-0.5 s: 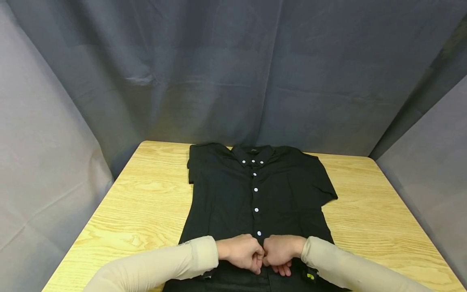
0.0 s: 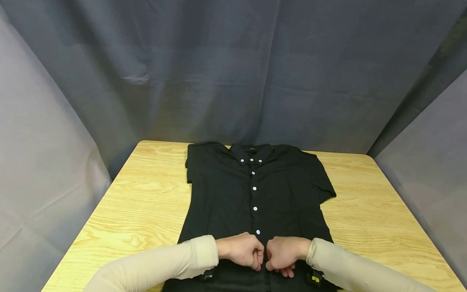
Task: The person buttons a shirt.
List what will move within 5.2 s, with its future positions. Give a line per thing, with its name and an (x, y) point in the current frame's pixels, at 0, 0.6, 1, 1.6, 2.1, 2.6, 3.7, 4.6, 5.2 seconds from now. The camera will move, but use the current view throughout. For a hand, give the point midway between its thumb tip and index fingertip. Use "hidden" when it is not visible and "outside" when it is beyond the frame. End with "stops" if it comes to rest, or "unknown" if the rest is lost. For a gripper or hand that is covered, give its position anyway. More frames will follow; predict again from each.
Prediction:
right hand: (279, 266) (276, 262) (278, 267) (273, 263) (268, 262) stops

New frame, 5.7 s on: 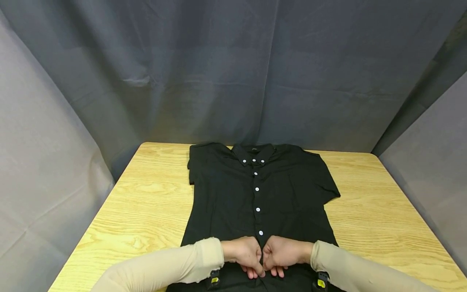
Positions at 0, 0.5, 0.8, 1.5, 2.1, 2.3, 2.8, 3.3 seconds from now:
left hand: (266, 269) (266, 266) (266, 267) (266, 266) (265, 267) (263, 267) (260, 261) (258, 252)

